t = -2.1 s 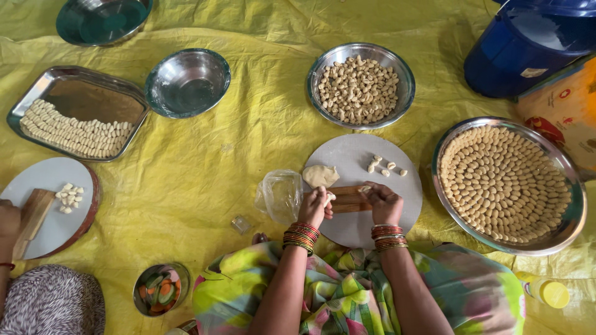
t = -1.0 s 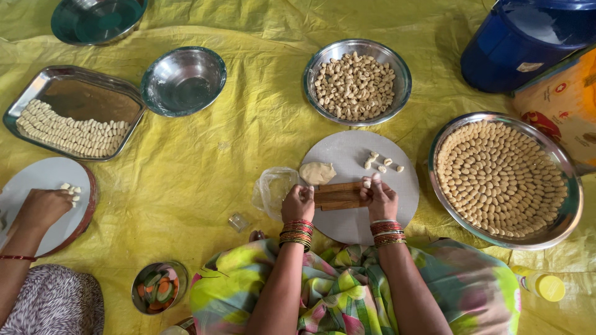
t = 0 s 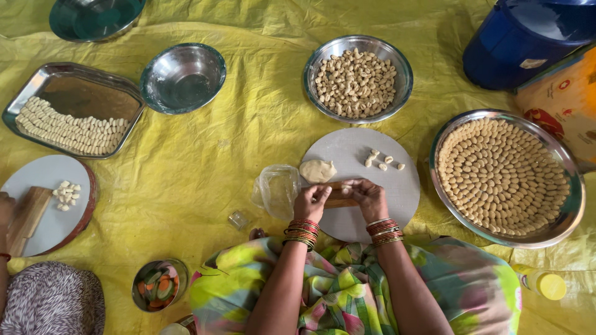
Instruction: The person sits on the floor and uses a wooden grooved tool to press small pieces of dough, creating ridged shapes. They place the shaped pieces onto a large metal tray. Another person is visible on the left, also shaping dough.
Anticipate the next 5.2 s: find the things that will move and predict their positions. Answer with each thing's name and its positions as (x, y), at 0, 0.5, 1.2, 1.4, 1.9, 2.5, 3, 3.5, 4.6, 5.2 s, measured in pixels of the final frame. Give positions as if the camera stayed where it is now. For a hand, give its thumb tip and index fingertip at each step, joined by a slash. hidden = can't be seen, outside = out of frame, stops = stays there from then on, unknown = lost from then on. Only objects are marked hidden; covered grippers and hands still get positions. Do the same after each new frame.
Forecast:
small dough piece: (346, 190) (349, 187) (353, 182) (354, 180) (355, 178) (358, 182) (362, 181) (366, 187) (350, 190) (338, 195)
left hand: (330, 188)/(325, 190) (335, 190)/(332, 197) (333, 195)/(334, 203) (331, 197)/(332, 202) (310, 186)/(317, 197) (318, 194)/(299, 188) (316, 195)/(298, 189) (317, 200)/(298, 194) (320, 183)/(313, 193) (319, 184)/(312, 192)
right hand: (348, 191)/(347, 185) (341, 198)/(338, 190) (343, 191)/(342, 188) (354, 184)/(357, 178) (361, 182)/(359, 176) (357, 182)/(358, 180) (361, 180)/(360, 180) (364, 185)/(363, 174) (351, 189)/(349, 187) (339, 196)/(342, 192)

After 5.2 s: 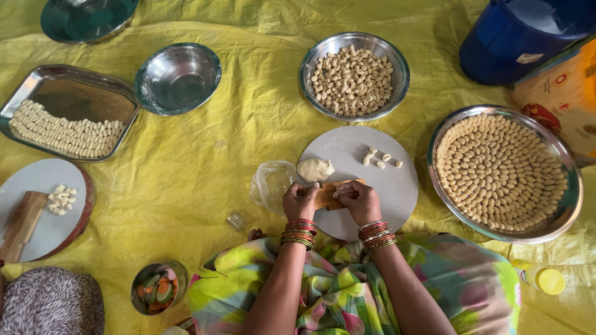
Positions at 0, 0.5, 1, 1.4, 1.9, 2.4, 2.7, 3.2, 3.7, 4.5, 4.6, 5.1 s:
small dough piece: (336, 195) (344, 193) (351, 191) (357, 190) (367, 188) (365, 189) (363, 176) (360, 154) stops
left hand: (317, 184)/(310, 192) (317, 183)/(310, 192) (318, 183)/(311, 192) (317, 184)/(310, 193) (308, 186)/(301, 196) (308, 193)/(301, 192) (312, 189)/(310, 184) (312, 179)/(325, 174) (317, 178)/(330, 182) (328, 198)/(330, 198) (328, 198)/(330, 198) (322, 193)/(327, 187)
right hand: (337, 196)/(340, 191) (346, 194)/(348, 189) (354, 191)/(355, 188) (362, 190)/(363, 187) (370, 188)/(368, 185) (362, 189)/(369, 179) (374, 177)/(376, 167) (324, 203)/(321, 189) (335, 200)/(329, 192) (336, 198)/(340, 189) (338, 196)/(341, 187) (357, 182)/(361, 180)

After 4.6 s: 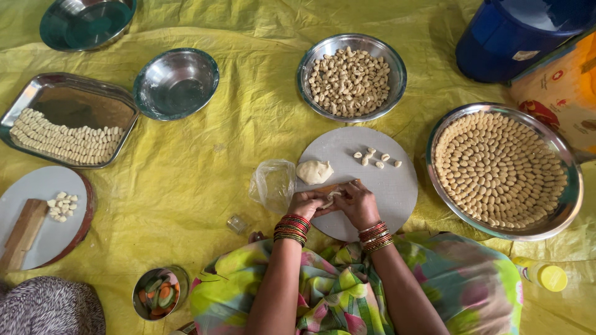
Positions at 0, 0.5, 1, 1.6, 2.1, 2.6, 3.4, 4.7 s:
small dough piece: hidden (355, 181) (359, 174) (357, 185) (359, 179) (359, 179) (358, 180) (338, 191)
left hand: (327, 199)/(329, 198) (321, 194)/(325, 188) (306, 175)/(308, 188) (313, 178)/(317, 175) (319, 198)/(303, 191) (301, 208)/(303, 193) (320, 208)/(304, 187) (315, 185)/(310, 193)
right hand: (336, 197)/(339, 187) (355, 182)/(359, 179) (362, 176)/(359, 179) (364, 175)/(357, 178) (360, 176)/(356, 181) (362, 182)/(360, 172) (361, 179)/(360, 176) (340, 192)/(342, 189)

